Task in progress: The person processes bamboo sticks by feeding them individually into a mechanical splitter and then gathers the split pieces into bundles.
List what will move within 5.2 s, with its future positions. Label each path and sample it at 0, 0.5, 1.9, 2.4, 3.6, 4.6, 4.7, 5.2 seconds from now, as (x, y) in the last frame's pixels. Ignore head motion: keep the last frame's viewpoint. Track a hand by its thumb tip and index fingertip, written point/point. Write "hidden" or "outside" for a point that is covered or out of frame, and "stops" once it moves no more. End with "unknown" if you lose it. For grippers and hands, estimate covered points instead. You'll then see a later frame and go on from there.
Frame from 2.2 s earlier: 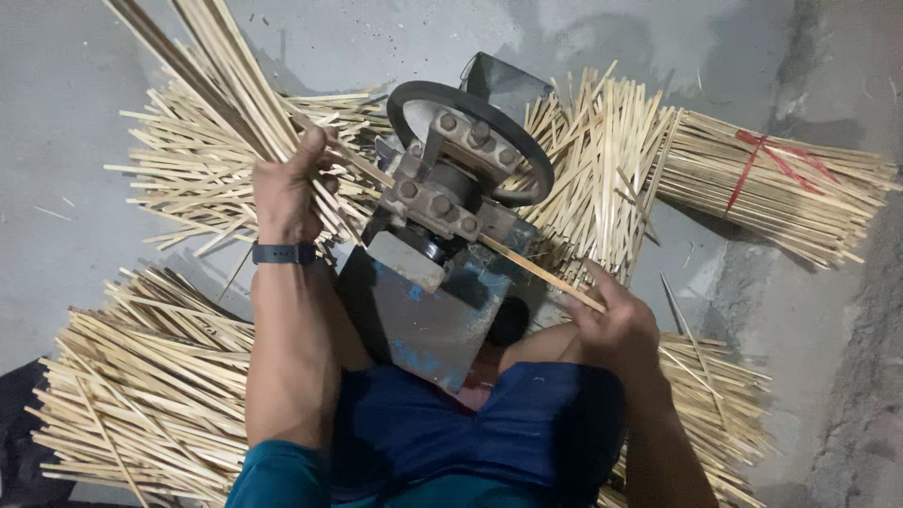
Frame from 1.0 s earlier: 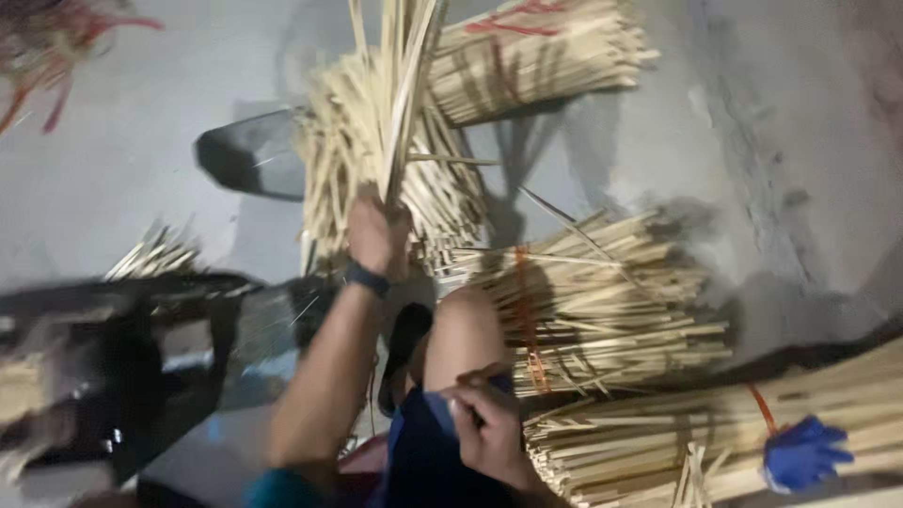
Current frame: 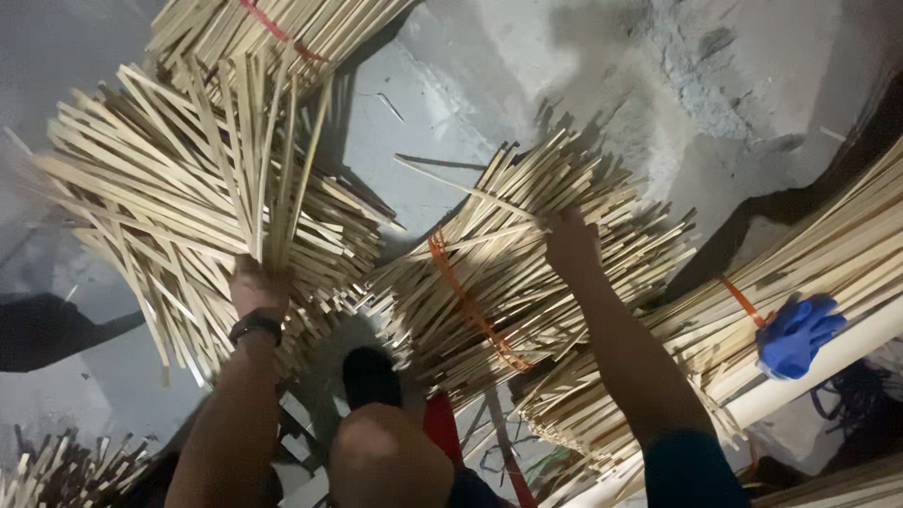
first handful of split bamboo strips: (257, 176) (184, 204) hidden hidden hidden hidden hidden hidden
large bundle of unsplit bamboo sticks: (515, 261) (515, 261) (541, 268) (569, 265) (460, 492) outside outside outside
thin curved bamboo strip: (483, 195) (577, 176) hidden hidden hidden hidden hidden hidden
left hand: (285, 265)/(260, 263) (204, 288)/(223, 273) (522, 299)/(507, 259) (556, 322)/(538, 227) (504, 469)/(466, 386) outside outside outside
right hand: (548, 236)/(551, 210) (633, 208)/(622, 205) (524, 303)/(531, 303) (561, 307)/(555, 299) outside/(498, 357) outside outside (507, 263)/(533, 281)

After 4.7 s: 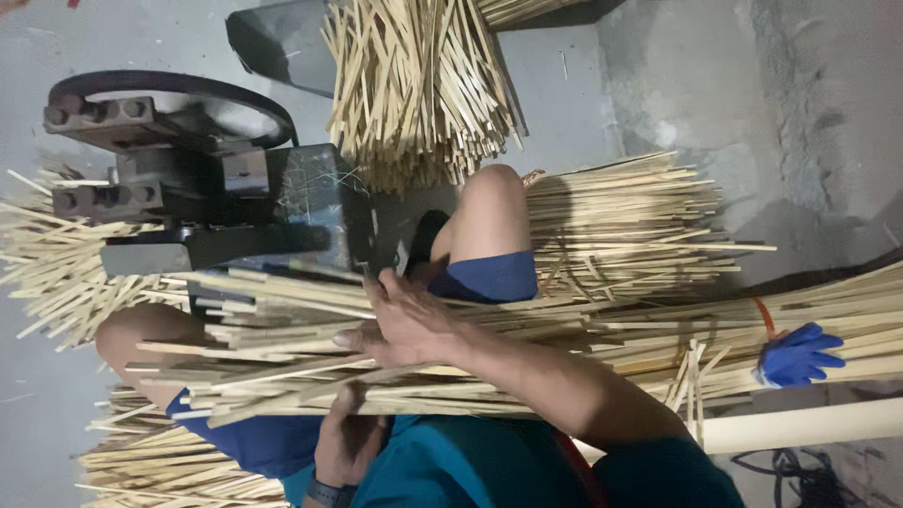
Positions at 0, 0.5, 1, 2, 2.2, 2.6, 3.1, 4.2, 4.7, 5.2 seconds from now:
large bundle of unsplit bamboo sticks: (360, 353) (390, 337) (395, 323) (385, 322) stops
flat bamboo stick: hidden hidden hidden (443, 195) (410, 192) (227, 196) outside hidden hidden hidden
flat bamboo stick: hidden hidden hidden hidden hidden hidden hidden (406, 195) (469, 153) (400, 199)
left hand: (345, 390)/(361, 379) (346, 386)/(371, 368) (358, 357)/(379, 341) (334, 353)/(356, 349) (276, 369)/(286, 363) (73, 195)/(94, 193) (15, 220)/(41, 199) (86, 189)/(119, 196) (96, 215)/(121, 217) (94, 196)/(125, 201)
right hand: (342, 342)/(373, 285) (650, 189)/(656, 219) (589, 243)/(590, 251) (467, 199)/(466, 183) (432, 197)/(424, 187) (384, 234)/(390, 210) (429, 249)/(424, 245) (426, 198)/(417, 189) (481, 147)/(482, 143) (387, 195)/(385, 194)

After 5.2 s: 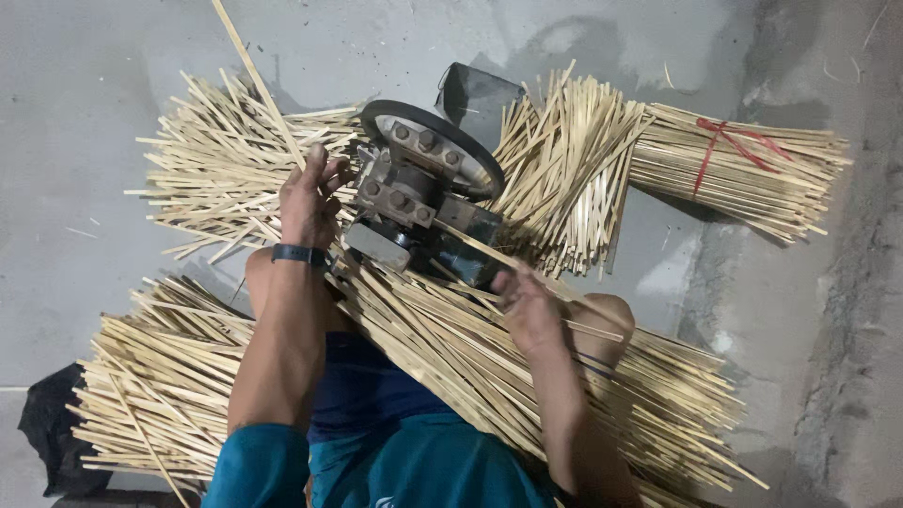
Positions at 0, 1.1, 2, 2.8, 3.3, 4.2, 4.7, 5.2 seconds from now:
second handful of split bamboo strips: (271, 106) (245, 116) (205, 112) (261, 110) (218, 118) (242, 106) (253, 120) (261, 119)
flat bamboo stick: hidden hidden (545, 284) (315, 152) hidden hidden hidden hidden
flat bamboo stick: hidden hidden hidden hidden (544, 285) (236, 117) hidden hidden
flat bamboo stick: hidden hidden hidden hidden hidden (522, 304) (547, 276) (562, 281)
left hand: (317, 149)/(326, 160) (290, 141)/(296, 154) (235, 134)/(260, 140) (304, 137)/(311, 147) (246, 137)/(267, 144) (272, 128)/(283, 138) (305, 145)/(305, 148) (310, 146)/(311, 151)
right hand: (525, 267)/(514, 261) (548, 296)/(556, 291) (583, 308)/(584, 306) (524, 322)/(522, 317) (527, 285)/(527, 274) (537, 310)/(535, 303) (521, 269)/(519, 259) (520, 264)/(522, 261)

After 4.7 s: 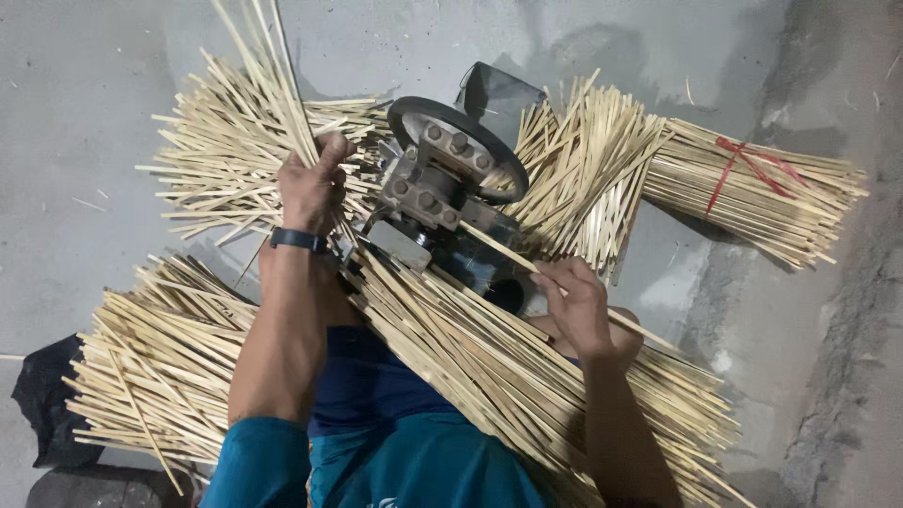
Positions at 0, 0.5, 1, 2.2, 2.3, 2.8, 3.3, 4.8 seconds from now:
second handful of split bamboo strips: (285, 106) (292, 106) (270, 108) (293, 101) (292, 103) (281, 109) (296, 99) (310, 101)
flat bamboo stick: (564, 285) (578, 291) (809, 332) (259, 86) (244, 83) hidden hidden hidden
flat bamboo stick: hidden hidden hidden hidden hidden (564, 291) (558, 283) (429, 207)
left hand: (336, 135)/(334, 138) (339, 137)/(337, 142) (313, 137)/(314, 147) (334, 127)/(339, 142) (323, 122)/(331, 135) (327, 136)/(328, 144) (343, 138)/(341, 142) (348, 141)/(344, 144)
right hand: (539, 276)/(537, 266) (537, 271)/(539, 268) (750, 313)/(738, 310) (532, 326)/(528, 320) (543, 325)/(537, 319) (540, 276)/(533, 269) (550, 278)/(540, 271) (514, 296)/(514, 287)

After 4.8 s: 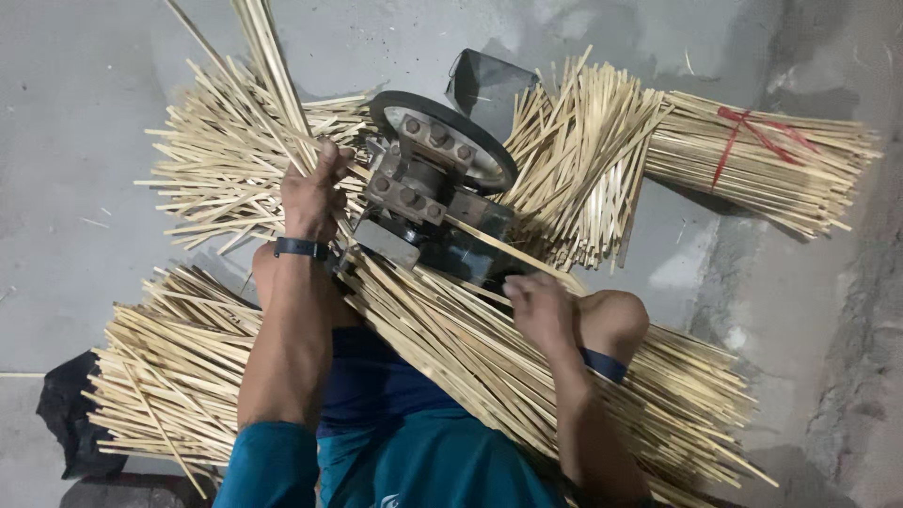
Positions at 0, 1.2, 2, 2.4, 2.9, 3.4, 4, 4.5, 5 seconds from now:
second handful of split bamboo strips: (289, 106) (281, 99) (231, 116) (264, 109) (223, 113) (250, 111) (194, 117) (264, 112) (220, 101)
flat bamboo stick: hidden hidden (556, 279) (367, 178) hidden hidden hidden hidden hidden
flat bamboo stick: hidden hidden hidden hidden (553, 288) (374, 186) hidden hidden hidden
flat bamboo stick: hidden hidden hidden hidden hidden hidden (557, 289) (387, 194) hidden
flat bamboo stick: hidden hidden hidden hidden hidden hidden hidden (567, 323) (552, 287)
left hand: (329, 143)/(327, 147) (324, 131)/(324, 142) (278, 138)/(285, 157) (324, 141)/(323, 144) (275, 129)/(284, 137) (324, 141)/(319, 144) (257, 134)/(265, 152) (320, 146)/(321, 150) (274, 129)/(283, 143)
right hand: (507, 290)/(508, 281) (527, 322)/(511, 307) (554, 285)/(554, 275) (505, 302)/(519, 283) (565, 297)/(561, 292) (514, 304)/(524, 286) (582, 315)/(581, 310) (550, 306)/(552, 295) (553, 289)/(549, 280)

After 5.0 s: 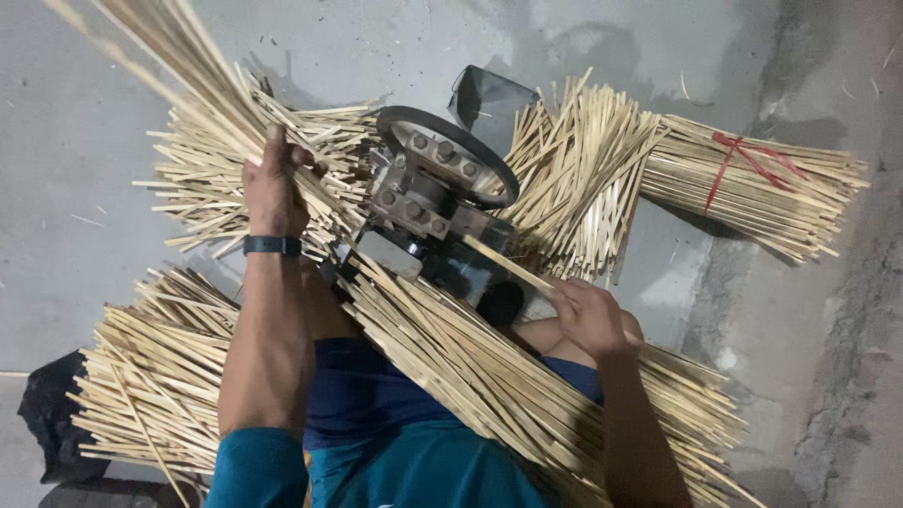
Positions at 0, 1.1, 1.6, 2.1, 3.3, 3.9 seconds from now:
second handful of split bamboo strips: (226, 99) (230, 110) (250, 118) (251, 114) (235, 114) (272, 78)
brownish bamboo stick: hidden (522, 345) (523, 346) (565, 295) (543, 283) (236, 110)
left hand: (280, 128)/(288, 142) (280, 131)/(291, 148) (296, 150)/(303, 167) (312, 157)/(309, 156) (306, 152)/(297, 154) (322, 137)/(325, 145)
right hand: (553, 293)/(550, 284) (515, 351)/(520, 336) (507, 358)/(512, 328) (558, 302)/(559, 294) (511, 277)/(506, 266) (524, 316)/(528, 301)

